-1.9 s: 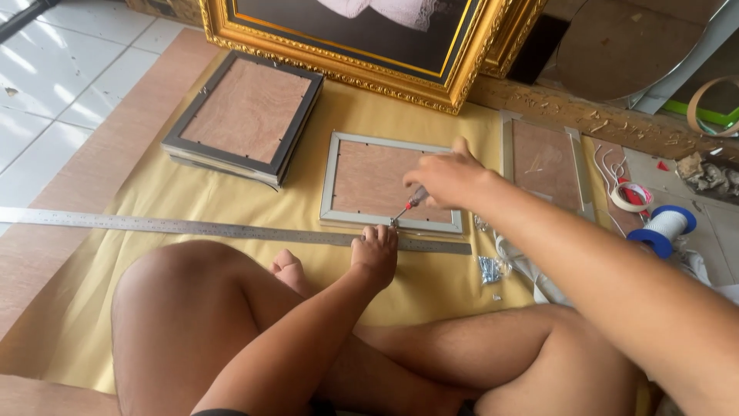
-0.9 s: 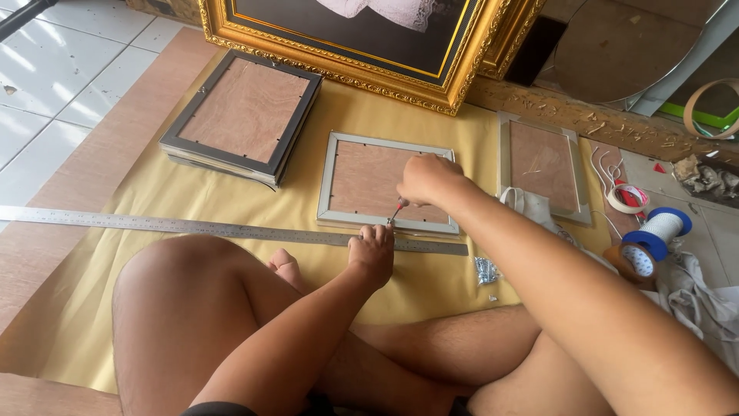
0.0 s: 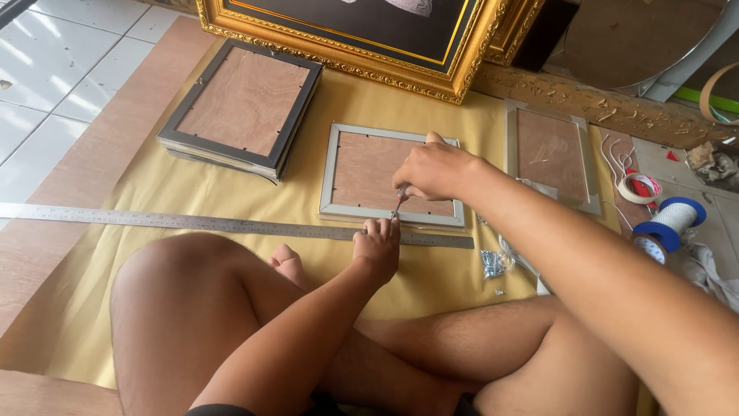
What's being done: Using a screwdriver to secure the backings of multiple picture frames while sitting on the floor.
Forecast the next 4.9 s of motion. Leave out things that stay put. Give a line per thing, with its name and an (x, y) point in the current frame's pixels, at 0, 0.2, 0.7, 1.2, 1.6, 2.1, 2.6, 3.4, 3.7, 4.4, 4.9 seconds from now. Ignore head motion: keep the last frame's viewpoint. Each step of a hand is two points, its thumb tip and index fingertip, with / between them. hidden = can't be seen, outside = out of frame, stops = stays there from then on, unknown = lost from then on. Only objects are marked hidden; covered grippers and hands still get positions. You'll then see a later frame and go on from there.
screwdriver with red collar: (403, 196) (407, 194) (406, 195) (404, 197) (411, 195) (407, 199) (408, 200) (406, 194) (400, 200) (406, 193) (452, 180)
left hand: (391, 259)/(391, 223) (391, 258)/(393, 221) (390, 256)/(391, 223) (389, 256)/(391, 224) (390, 257)/(390, 225) (391, 258)/(392, 226) (390, 256)/(391, 223) (390, 257)/(391, 225) (384, 257)/(392, 222) (378, 270)/(391, 224) (379, 231)/(380, 201)
right hand: (406, 192)/(400, 193) (407, 179)/(417, 180) (404, 184)/(405, 189) (415, 188)/(405, 197) (420, 193)/(398, 174) (412, 184)/(417, 177) (408, 194)/(421, 184) (423, 178)/(408, 183) (402, 194)/(398, 194) (413, 190)/(408, 192) (473, 178)/(464, 207)

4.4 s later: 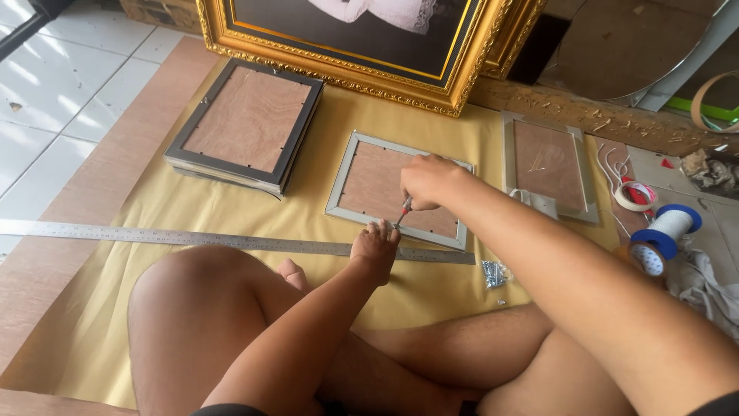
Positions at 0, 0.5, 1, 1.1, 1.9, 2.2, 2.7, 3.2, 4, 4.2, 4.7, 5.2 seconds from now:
screwdriver with red collar: (408, 205) (452, 192) (482, 170) (486, 165) (446, 203) (426, 256) (430, 272) stops
light gray picture frame with plywood backing: (401, 190) (405, 189) (401, 182) (399, 180) (397, 182) (400, 181) (398, 182) (409, 162) (398, 172) stops
left hand: (381, 281)/(393, 234) (382, 242)/(382, 212) (392, 239)/(379, 212) (391, 233)/(390, 218) (387, 212)/(394, 212) (356, 187)/(357, 177) (349, 194)/(327, 190) (363, 187)/(351, 168) (389, 227)/(375, 198) (416, 266)/(414, 241) (431, 255)/(432, 236) (433, 241)/(432, 232)
right hand: (414, 202)/(409, 204) (472, 188)/(464, 217) (488, 185)/(473, 204) (493, 183)/(475, 201) (462, 206)/(461, 239) (434, 252)/(442, 268) (444, 212)/(452, 216) (439, 202)/(444, 199) (491, 225)/(489, 228) (496, 231)/(489, 226) (489, 231)/(489, 226) (502, 223)/(501, 224)

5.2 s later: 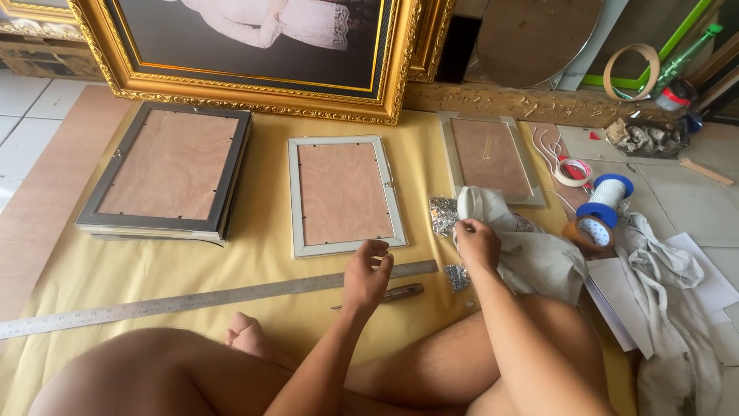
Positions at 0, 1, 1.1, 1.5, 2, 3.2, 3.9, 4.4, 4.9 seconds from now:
small metal ring hanger: (461, 224) (398, 263) (398, 262) (395, 263) (391, 264) (394, 265) (356, 236) (364, 236) (375, 272)
tiny screw: hidden hidden hidden hidden hidden hidden (392, 230) (370, 236) (386, 268)
left hand: (390, 258)/(387, 247) (400, 269)/(397, 268) (399, 268)/(396, 267) (395, 269)/(393, 267) (391, 270)/(389, 266) (394, 272)/(394, 269) (351, 241)/(355, 235) (365, 241)/(367, 238) (367, 266)/(373, 265)
right hand: (455, 224)/(455, 224) (463, 267)/(464, 269) (461, 267)/(462, 267) (463, 272)/(468, 277) (460, 269)/(458, 271) (455, 269)/(451, 269) (395, 236)/(391, 228) (368, 233)/(366, 231) (378, 269)/(386, 269)

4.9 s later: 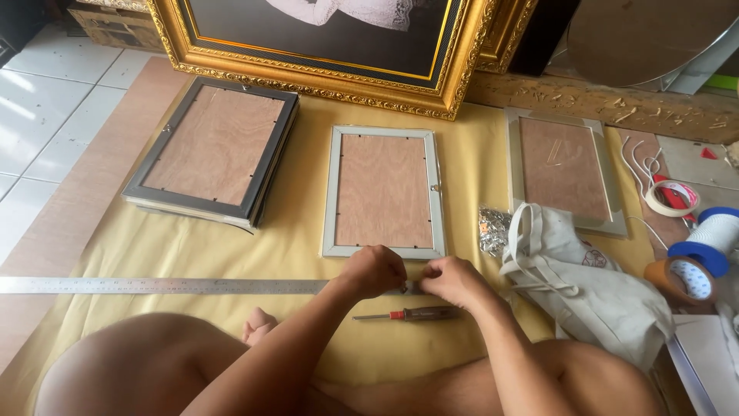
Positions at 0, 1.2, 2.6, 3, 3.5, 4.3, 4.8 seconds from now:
long steel ruler: (225, 287) (187, 272) (213, 256) stops
small metal ring hanger: (406, 285) (377, 305) stops
tiny screw: (420, 281) (413, 302) stops
left hand: (399, 278)/(406, 278) (303, 271)/(317, 249) (336, 248)/(332, 234) stops
right hand: (411, 284)/(419, 284) (434, 271)/(431, 262) (455, 254)/(454, 245) (464, 248)/(463, 241) (461, 253)/(459, 243) (453, 250)/(457, 240) (423, 312)/(420, 298)

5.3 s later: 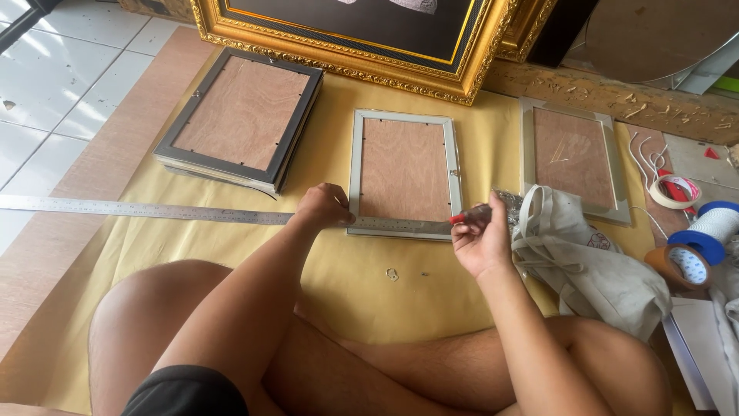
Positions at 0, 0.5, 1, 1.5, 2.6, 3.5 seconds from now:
screwdriver with red collar: (464, 217) (465, 199) (462, 217) (451, 220) (495, 231) (422, 249)
long steel ruler: (233, 215) (233, 216) (233, 215) (233, 214) (229, 215) (235, 260)
left hand: (352, 222)/(348, 208) (353, 222)/(347, 209) (351, 223)/(348, 209) (352, 222)/(348, 209) (355, 220)/(337, 215) (393, 276)/(402, 266)
right hand: (493, 192)/(479, 208) (453, 199)/(460, 191) (442, 211)/(445, 206) (428, 223)/(427, 225) (471, 214)/(463, 216) (421, 278)/(422, 271)

